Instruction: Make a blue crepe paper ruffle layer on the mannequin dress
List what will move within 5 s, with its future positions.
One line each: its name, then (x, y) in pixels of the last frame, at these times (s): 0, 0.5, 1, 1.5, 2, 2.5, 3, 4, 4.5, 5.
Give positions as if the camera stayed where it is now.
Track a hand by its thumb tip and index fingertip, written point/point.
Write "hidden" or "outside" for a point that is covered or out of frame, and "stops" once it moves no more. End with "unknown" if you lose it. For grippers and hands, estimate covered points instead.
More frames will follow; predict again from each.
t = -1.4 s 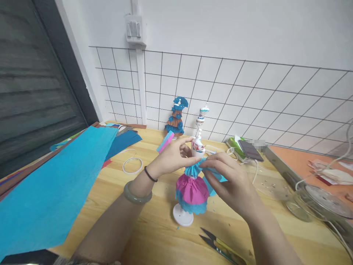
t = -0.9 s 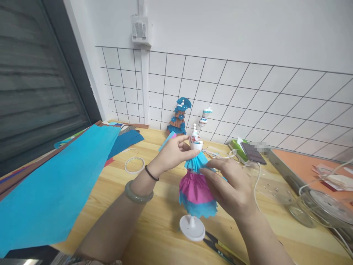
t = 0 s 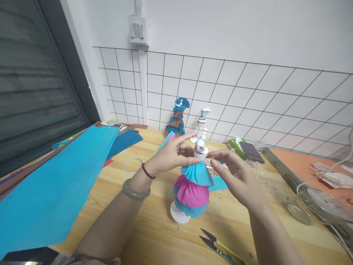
blue crepe paper ruffle strip: (199, 174) (203, 182) (201, 180) (202, 179) (203, 180) (203, 179) (203, 180) (203, 175) stops
left hand: (200, 163)/(198, 134) (201, 170)/(206, 144) (201, 170)/(206, 146) (200, 169)/(207, 146) (201, 171)/(208, 147) (199, 168)/(200, 139) (198, 167)/(202, 142) (199, 170)/(206, 144) (203, 169)/(208, 151) (202, 163)/(203, 148)
right hand: (213, 162)/(210, 159) (202, 171)/(207, 180) (201, 170)/(204, 180) (202, 169)/(203, 177) (202, 169)/(205, 178) (202, 170)/(208, 178) (203, 172)/(203, 179) (202, 168)/(206, 174) (201, 165)/(207, 174) (203, 163)/(206, 171)

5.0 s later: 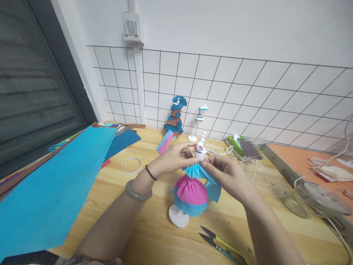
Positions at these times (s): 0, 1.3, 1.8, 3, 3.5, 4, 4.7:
white mannequin with pink and blue skirt: (191, 186) (191, 182) (190, 180) (192, 180) (194, 183) (193, 181) (192, 178)
blue crepe paper ruffle strip: (201, 172) (195, 156) (193, 157) (194, 157) (195, 161) (194, 158) (192, 157)
left hand: (200, 162)/(201, 146) (196, 149)/(192, 142) (196, 149)/(192, 141) (196, 148)/(193, 139) (198, 152)/(196, 141) (197, 148)/(193, 138) (194, 147)/(193, 136)
right hand: (200, 161)/(204, 169) (204, 164)/(199, 163) (200, 164)/(196, 163) (203, 170)/(196, 169) (205, 165)/(198, 163) (202, 173)/(194, 169) (207, 168)/(195, 161)

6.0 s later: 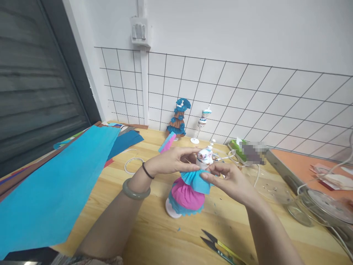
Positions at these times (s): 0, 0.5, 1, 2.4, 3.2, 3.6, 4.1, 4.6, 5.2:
white mannequin with pink and blue skirt: (189, 191) (189, 191) hidden (189, 183) (189, 183) (190, 183) (192, 184) (191, 185) (195, 183)
blue crepe paper ruffle strip: (197, 180) (199, 178) (202, 175) (204, 172) (205, 174) (206, 174) (204, 173) (204, 173) (201, 163)
right hand: (201, 173)/(208, 180) (201, 168)/(208, 178) (204, 165)/(209, 175) (202, 171)/(204, 174) (203, 165)/(203, 174) (204, 164)/(203, 172) (205, 163)/(205, 172) (203, 163)/(207, 173) (207, 167)/(203, 162)

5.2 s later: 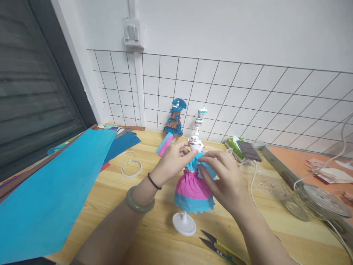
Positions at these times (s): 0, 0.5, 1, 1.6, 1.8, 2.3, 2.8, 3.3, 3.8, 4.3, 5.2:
white mannequin with pink and blue skirt: (192, 183) (191, 182) (188, 181) (187, 188) (187, 188) (174, 188) (180, 189) (185, 187) (187, 186) stops
blue crepe paper ruffle strip: (198, 163) (193, 160) (192, 158) (199, 177) (199, 178) (188, 176) (197, 177) (202, 180) (201, 179) (202, 177) (202, 176)
left hand: (199, 151)/(198, 148) (198, 149)/(195, 147) (195, 146)/(192, 147) (203, 162)/(209, 155) (204, 164)/(209, 158) (191, 160)/(196, 160) (195, 159)/(198, 160) (199, 161)/(199, 163) (202, 166)/(201, 160) (200, 164)/(203, 156) (198, 166)/(205, 153)
right hand: (204, 166)/(199, 162) (203, 173)/(193, 171) (199, 179)/(188, 176) (201, 162)/(201, 157) (201, 167)/(200, 158) (195, 183)/(190, 157) (202, 172)/(202, 175) (199, 166)/(203, 174) (197, 164)/(201, 171) (198, 165)/(201, 173) (199, 164)/(199, 170)

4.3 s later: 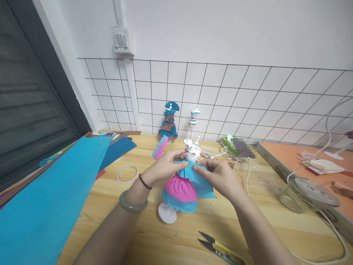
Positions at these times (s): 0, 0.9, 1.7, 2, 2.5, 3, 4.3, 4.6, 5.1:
blue crepe paper ruffle strip: (196, 178) (197, 177) (196, 178) (196, 177) (194, 175) (187, 163) (194, 177) stops
left hand: (194, 165)/(196, 157) (192, 167)/(198, 154) (190, 167)/(197, 155) (190, 167)/(196, 158) (194, 161)/(193, 151) (190, 153)/(187, 151) (194, 164)/(198, 153) (195, 164)/(198, 157) (193, 169)/(197, 154)
right hand: (192, 167)/(196, 174) (193, 165)/(194, 171) (192, 165)/(193, 170) (192, 165)/(195, 172) (192, 164)/(198, 167) (196, 169)/(189, 165) (196, 166)/(201, 172) (193, 167)/(201, 176) (193, 166)/(203, 176)

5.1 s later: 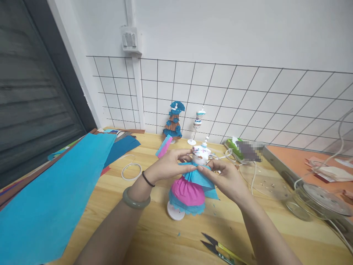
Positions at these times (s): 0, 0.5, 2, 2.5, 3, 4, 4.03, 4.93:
blue crepe paper ruffle strip: (199, 177) (197, 176) (199, 177) (200, 179) (198, 175) (191, 165) stops
left hand: (198, 169)/(202, 155) (196, 167)/(197, 151) (196, 169)/(198, 152) (196, 170)/(203, 154) (201, 162)/(202, 153) (197, 153)/(193, 151) (198, 154)/(194, 151) (196, 151)/(193, 150)
right hand: (198, 167)/(207, 177) (199, 171)/(197, 174) (197, 167)/(201, 173) (197, 169)/(204, 174) (200, 166)/(205, 168) (203, 174)/(193, 168) (202, 174)/(192, 168) (200, 179)/(190, 173)

